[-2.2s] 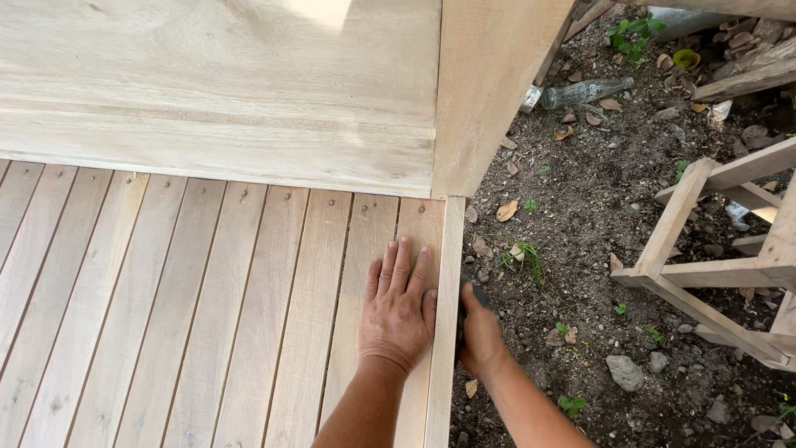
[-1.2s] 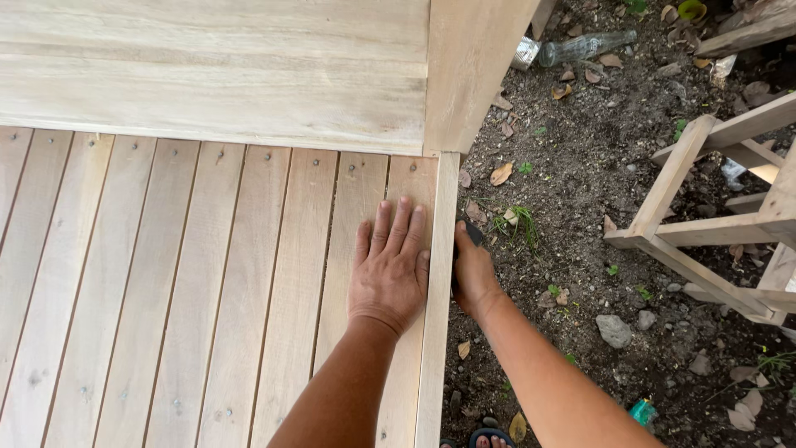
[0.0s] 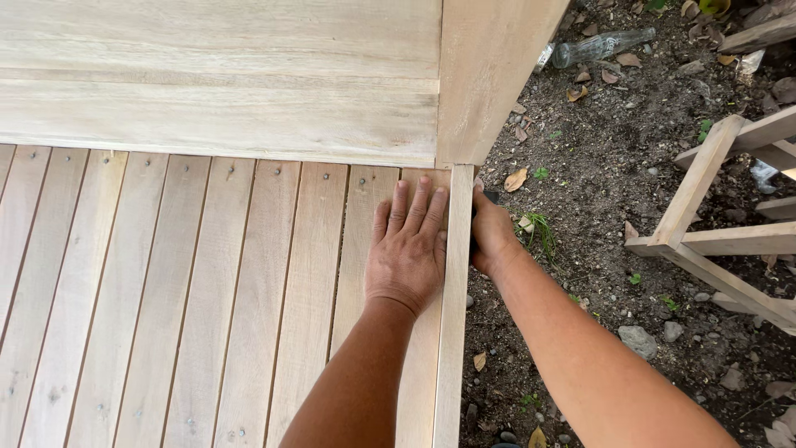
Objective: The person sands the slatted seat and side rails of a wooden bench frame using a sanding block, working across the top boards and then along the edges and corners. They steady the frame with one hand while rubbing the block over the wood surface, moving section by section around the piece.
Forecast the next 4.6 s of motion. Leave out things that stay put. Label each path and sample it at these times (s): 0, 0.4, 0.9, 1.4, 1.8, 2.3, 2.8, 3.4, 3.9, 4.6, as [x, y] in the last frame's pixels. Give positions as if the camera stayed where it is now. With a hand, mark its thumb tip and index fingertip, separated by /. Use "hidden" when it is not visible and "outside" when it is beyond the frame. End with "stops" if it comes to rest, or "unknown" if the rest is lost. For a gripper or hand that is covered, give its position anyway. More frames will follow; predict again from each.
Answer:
dark sandpaper sheet: [489, 199] [488, 198] [489, 196] [494, 192] [492, 199] [490, 206] [488, 231] [488, 300] [493, 272] [490, 230]
right hand: [475, 176]/[444, 187] [477, 179]/[450, 185] [469, 174]/[441, 182] [474, 180]/[451, 183] [468, 194]/[443, 203] [476, 191]/[445, 196] [476, 220]/[445, 227] [478, 289]/[448, 294] [482, 255]/[450, 256] [479, 213]/[447, 218]

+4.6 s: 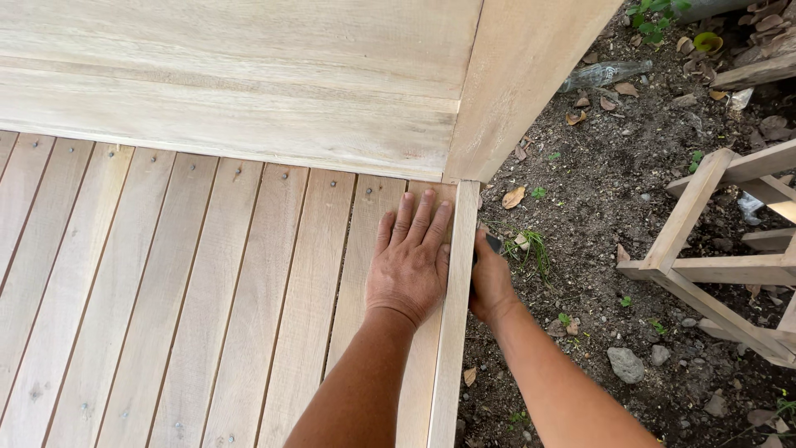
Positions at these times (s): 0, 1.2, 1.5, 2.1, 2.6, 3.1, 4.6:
dark sandpaper sheet: [489, 245] [495, 221] [492, 229] [483, 253] [485, 251] [487, 237] [478, 275]
right hand: [479, 229]/[447, 231] [484, 211]/[452, 217] [483, 211]/[449, 214] [483, 243]/[474, 213] [487, 235]/[452, 224] [479, 221]/[445, 217] [473, 274]/[439, 279]

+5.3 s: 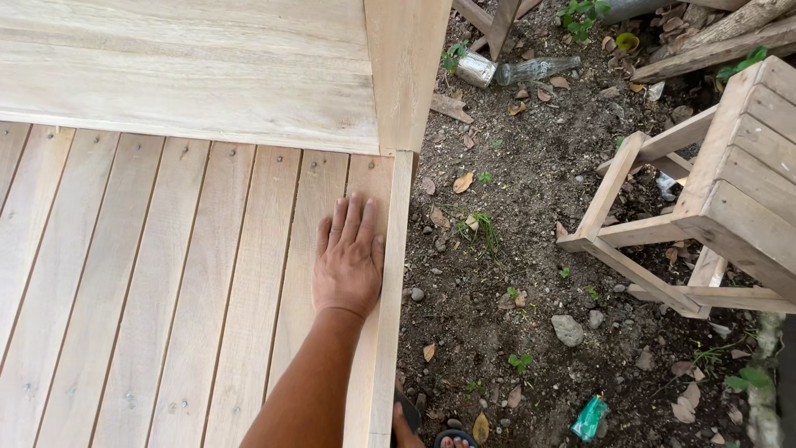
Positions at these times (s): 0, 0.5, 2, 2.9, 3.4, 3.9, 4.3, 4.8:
dark sandpaper sheet: [420, 297] [417, 333] [424, 269] [408, 263] [409, 247] [407, 253] [407, 235] [406, 257]
left hand: [379, 233]/[369, 197] [371, 292]/[356, 254] [375, 292]/[359, 253] [366, 286]/[348, 250] [368, 281]/[347, 243] [362, 270]/[345, 234] [365, 264]/[348, 226] [377, 271]/[357, 234]
right hand: [403, 366]/[385, 368] [412, 334]/[399, 323] [429, 238]/[398, 245] [406, 256]/[396, 235] [411, 242]/[400, 214] [410, 246]/[397, 215] [406, 234]/[395, 203] [400, 269]/[395, 223]

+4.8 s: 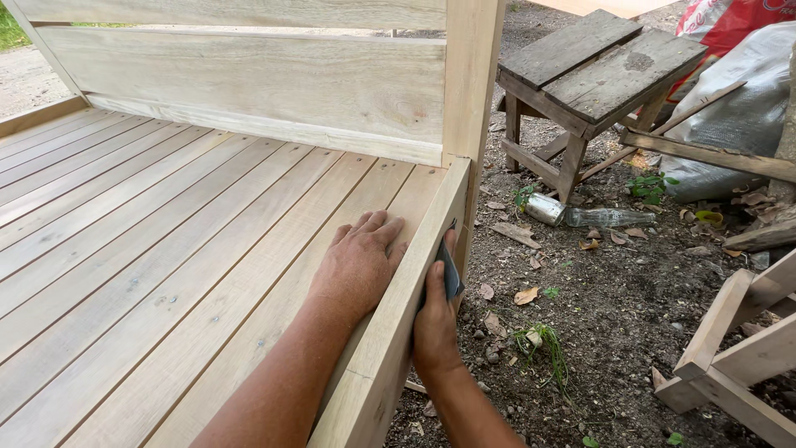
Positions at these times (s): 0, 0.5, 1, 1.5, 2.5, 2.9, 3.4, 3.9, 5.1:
dark sandpaper sheet: [448, 269] [450, 225] [433, 274] [419, 330] [423, 353] [423, 357] [420, 377] [405, 412] [428, 322]
left hand: [415, 233]/[405, 209] [422, 226]/[409, 201] [410, 213]/[384, 175] [371, 264]/[382, 231] [352, 285]/[381, 239] [356, 280]/[382, 240] [357, 287]/[382, 240] [372, 267]/[386, 244] [372, 261]/[382, 235]
right hand: [439, 266]/[444, 238] [445, 217]/[446, 181] [423, 271]/[427, 224] [405, 330]/[416, 279] [405, 355]/[418, 311] [408, 360]/[419, 310] [403, 378]/[416, 333] [387, 430]/[407, 369] [404, 383]/[406, 338]

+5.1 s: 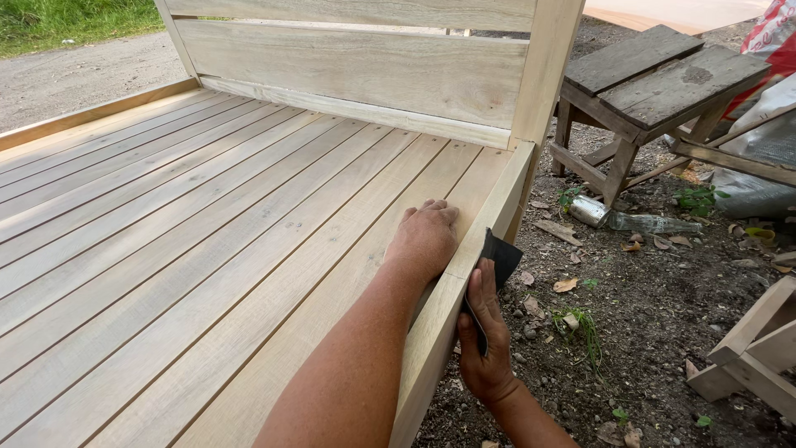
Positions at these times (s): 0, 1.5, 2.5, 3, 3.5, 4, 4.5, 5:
dark sandpaper sheet: [493, 271] [482, 315] [485, 297] [492, 274] [495, 265] [495, 268] [491, 282] [476, 317]
right hand: [467, 320]/[474, 282] [457, 353]/[455, 314] [460, 343]/[460, 305] [465, 327]/[466, 290] [469, 321]/[473, 283] [472, 316]/[477, 278] [472, 318]/[477, 280] [464, 348]/[474, 309]

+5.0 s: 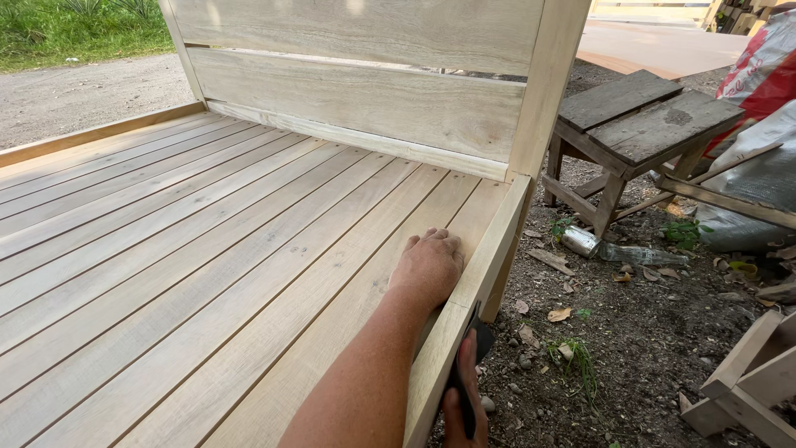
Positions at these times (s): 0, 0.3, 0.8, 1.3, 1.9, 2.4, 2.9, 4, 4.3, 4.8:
dark sandpaper sheet: [474, 347] [483, 327] [495, 310] [492, 306] [499, 293] [504, 279] [512, 264] [507, 279] [511, 268] [502, 289]
right hand: [461, 378]/[472, 338] [474, 337]/[483, 307] [489, 304]/[482, 297] [490, 299]/[479, 296] [500, 290]/[494, 275] [507, 272]/[499, 255] [513, 251]/[489, 245] [508, 265]/[482, 263] [510, 256]/[485, 257] [499, 282]/[481, 279]

